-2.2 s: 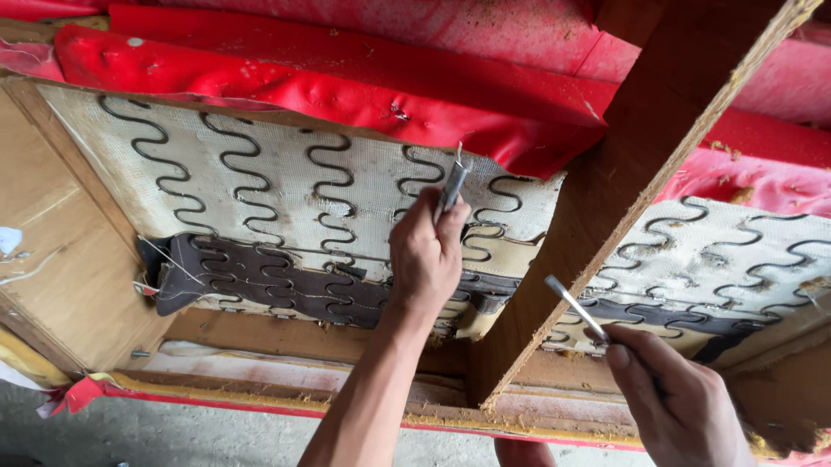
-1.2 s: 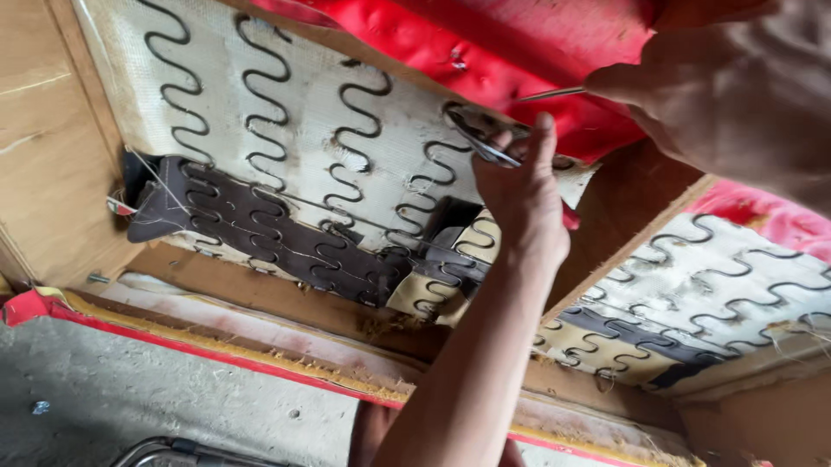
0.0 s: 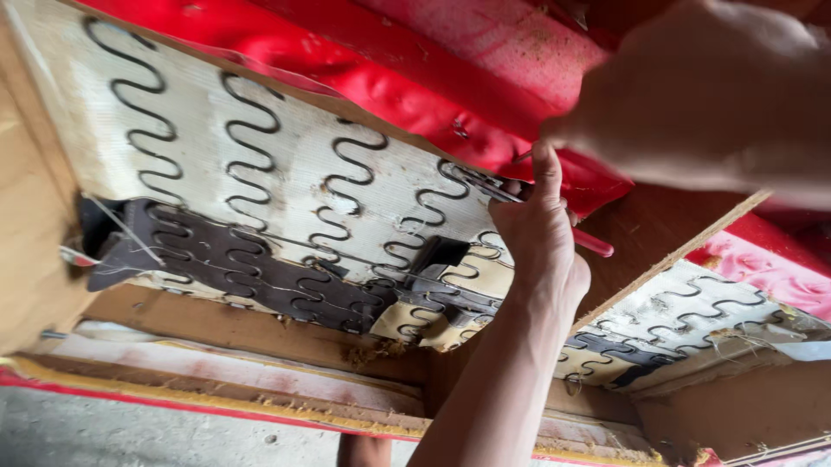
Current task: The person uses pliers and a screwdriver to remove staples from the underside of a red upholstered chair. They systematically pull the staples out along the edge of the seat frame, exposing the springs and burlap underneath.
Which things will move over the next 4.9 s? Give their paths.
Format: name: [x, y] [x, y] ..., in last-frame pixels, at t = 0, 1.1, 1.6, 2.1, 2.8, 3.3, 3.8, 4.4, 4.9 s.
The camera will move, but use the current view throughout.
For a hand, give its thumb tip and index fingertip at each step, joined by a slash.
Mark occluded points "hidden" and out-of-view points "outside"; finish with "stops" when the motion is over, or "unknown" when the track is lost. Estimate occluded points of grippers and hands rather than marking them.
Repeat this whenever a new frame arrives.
red-handled pliers: [496, 191] [492, 208] [485, 210] [486, 205] [480, 195] [506, 102] [482, 218] [473, 192] [523, 161]
flathead screwdriver: [539, 150] [580, 132] [553, 136] [572, 133] [652, 250] [676, 344] [612, 339] [591, 363] [572, 371]
left hand: [544, 149]/[527, 165] [535, 187]/[523, 191] [529, 187]/[513, 189] [532, 181]/[515, 183] [526, 170]/[511, 181] [540, 122]/[536, 123] [493, 229]/[497, 231] [485, 202]/[473, 209] [556, 184]/[537, 182]
right hand: [614, 157]/[579, 138] [621, 134]/[598, 126] [620, 117]/[578, 116] [593, 134]/[581, 122] [685, 268]/[664, 271] [701, 373]/[661, 353] [635, 375]/[612, 351] [610, 393]/[592, 370] [585, 405]/[560, 381]

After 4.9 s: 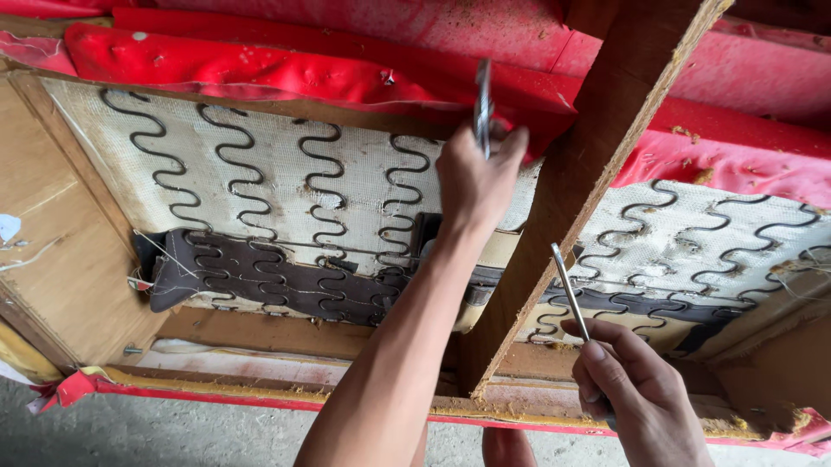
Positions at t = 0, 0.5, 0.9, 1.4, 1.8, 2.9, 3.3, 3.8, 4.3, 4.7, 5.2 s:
red-handled pliers: [482, 119] [452, 172] [495, 169] [496, 173] [497, 172] [501, 176] [493, 170] [489, 170] [483, 171] stops
flathead screwdriver: [578, 318] [646, 196] [566, 127] [567, 114] [563, 119] hidden hidden [552, 110] [549, 110] [546, 101] [539, 103]
left hand: [518, 132]/[503, 136] [487, 176]/[482, 179] [538, 151]/[518, 162] [536, 155]/[522, 152] [533, 158]/[516, 151] [539, 163]/[519, 153] [533, 164]/[510, 149] [531, 155]/[510, 141] [530, 161]/[512, 150] [527, 166]/[511, 157] [528, 156]/[502, 144]
right hand: [594, 349]/[569, 331] [681, 236]/[672, 182] [612, 132]/[629, 135] [648, 96]/[627, 102] [624, 112]/[598, 116] [548, 165]/[534, 160] [537, 159]/[525, 156] [562, 75]/[566, 71] [548, 93]/[572, 68] [549, 88]/[565, 59] [552, 91]/[563, 60]

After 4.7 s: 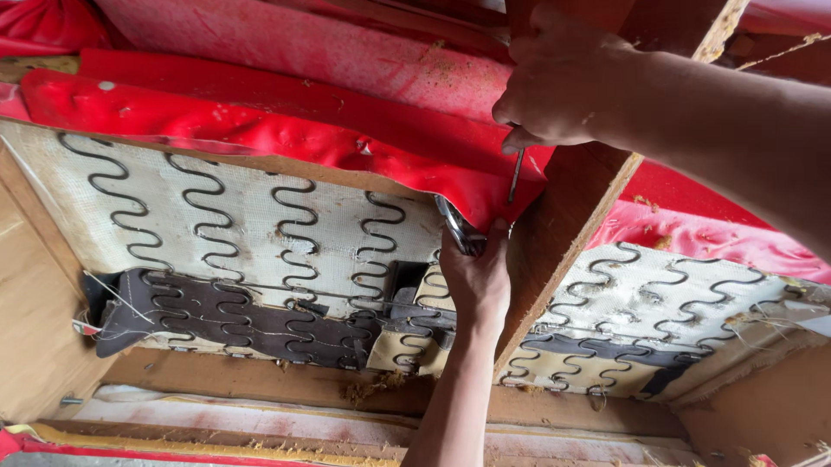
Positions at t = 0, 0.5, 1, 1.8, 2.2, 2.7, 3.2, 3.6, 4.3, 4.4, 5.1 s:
red-handled pliers: [456, 228] [455, 229] [446, 193] [451, 264] [455, 239] [473, 224] [377, 367] [277, 211] outside [351, 17] [318, 317]
flathead screwdriver: [518, 165] [511, 170] [517, 159] [550, 406] outside outside [520, 443] [484, 445] [456, 454] [455, 456] [530, 444]
red vinyl upholstery flap: [316, 135] [316, 135] [314, 137] [323, 122] [323, 122] [323, 122] [323, 122] [323, 122] [342, 55] [349, 66] [356, 105]
left hand: [500, 222]/[484, 212] [501, 216]/[476, 201] [496, 200]/[475, 201] [467, 268]/[469, 268] [479, 243]/[470, 258] [481, 235]/[474, 239] [387, 367]/[402, 352] [321, 238]/[273, 218] outside [306, 24]/[325, 8] [347, 334]/[335, 344]
right hand: [521, 154]/[536, 127] [523, 160]/[535, 132] [519, 147]/[553, 124] [571, 449]/[558, 428] outside outside outside/[502, 452] outside/[472, 459] outside outside/[448, 465] outside/[518, 462]

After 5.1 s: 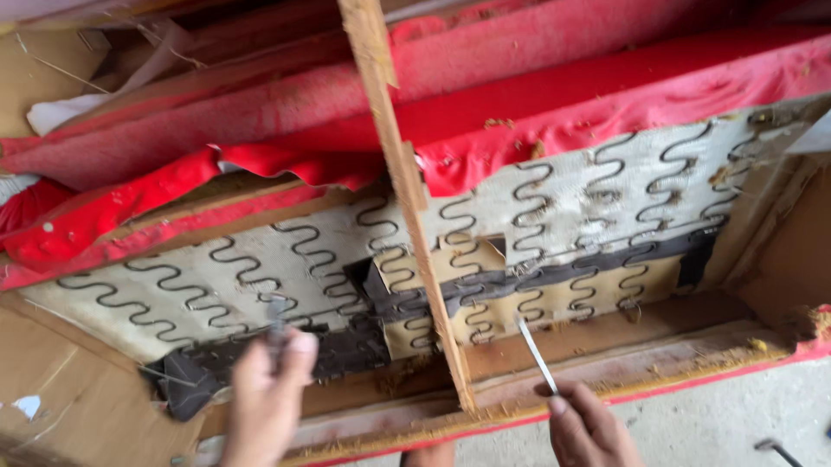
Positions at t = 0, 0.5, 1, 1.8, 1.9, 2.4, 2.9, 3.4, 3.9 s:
red-handled pliers: [277, 337] [487, 215] [441, 153] [544, 380] [542, 383] [504, 371] [480, 356] [479, 355] [495, 359]
flathead screwdriver: [547, 376] [672, 347] [664, 354] [658, 340] [653, 338] [570, 158] [531, 118] [524, 107] [537, 122]
left hand: [305, 342]/[305, 353] [466, 175]/[479, 181] [457, 145]/[468, 158] [549, 376]/[547, 364] [549, 386]/[547, 372] [518, 363]/[516, 383] [495, 359]/[497, 351] [493, 358]/[496, 352] [509, 360]/[512, 355]
right hand: [555, 404]/[542, 397] [677, 377]/[669, 363] [672, 378]/[662, 367] [682, 369]/[658, 341] [670, 360]/[655, 336] [600, 164]/[583, 152] [610, 92]/[575, 85] [559, 197]/[539, 192] [579, 292]/[564, 277]

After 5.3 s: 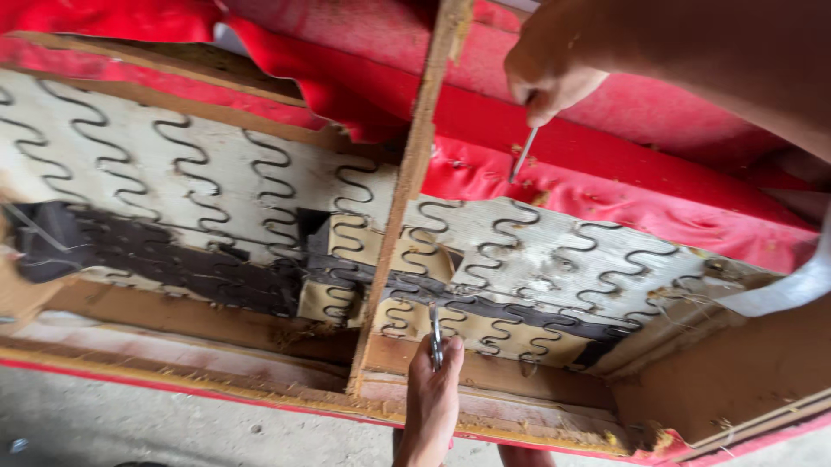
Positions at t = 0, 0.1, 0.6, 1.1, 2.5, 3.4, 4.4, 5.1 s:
red-handled pliers: [435, 341] [431, 341] [452, 339] [468, 263] [456, 280] [465, 217] [480, 215] [466, 304]
flathead screwdriver: [528, 140] [526, 139] [524, 158] [534, 154] [505, 156] [611, 374] [582, 417] [541, 142]
left hand: [455, 342]/[458, 357] [450, 340]/[456, 355] [466, 337]/[479, 335] [478, 272]/[483, 282] [464, 289]/[472, 284] [483, 230]/[471, 238] [499, 212]/[486, 218] [478, 310]/[483, 300]
right hand: [502, 140]/[517, 107] [504, 132]/[522, 99] [519, 135]/[550, 98] [570, 143]/[603, 119] [508, 152]/[533, 113] [626, 383]/[634, 392] [598, 426]/[602, 433] [567, 156]/[569, 148]

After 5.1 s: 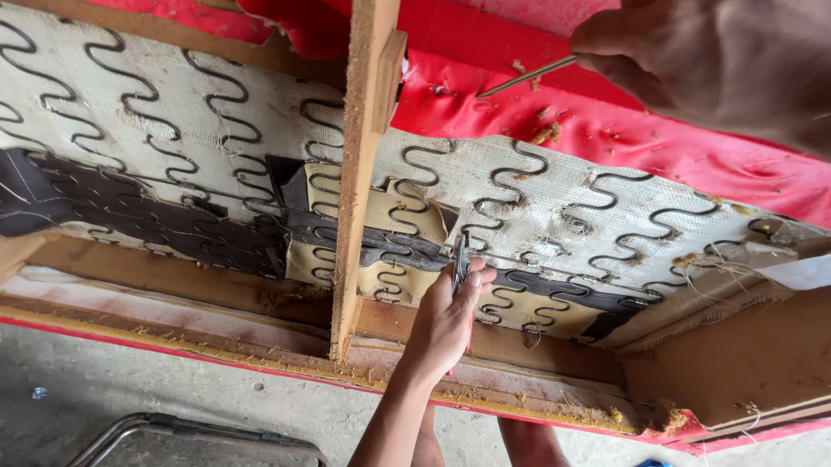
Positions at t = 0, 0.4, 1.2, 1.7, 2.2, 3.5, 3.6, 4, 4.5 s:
red-handled pliers: [461, 266] [455, 279] [449, 307] [475, 194] [452, 148] [438, 338] [436, 336] [416, 333] [443, 333]
flathead screwdriver: [556, 66] [561, 72] [557, 69] [708, 208] [646, 387] [506, 55] [504, 63] [527, 38] [511, 31]
left hand: [473, 273]/[482, 263] [464, 289]/[474, 279] [465, 307]/[472, 305] [472, 217]/[478, 234] [466, 156]/[458, 176] [446, 357]/[450, 330] [445, 355]/[448, 330] [422, 353]/[428, 328] [446, 354]/[460, 342]
right hand: [587, 82]/[591, 73] [599, 82]/[612, 70] [591, 55]/[637, 36] [736, 194]/[720, 213] [669, 388]/[669, 411] [538, 65]/[604, 41] [541, 72]/[602, 53] [547, 12]/outside [540, 42]/[573, 20]

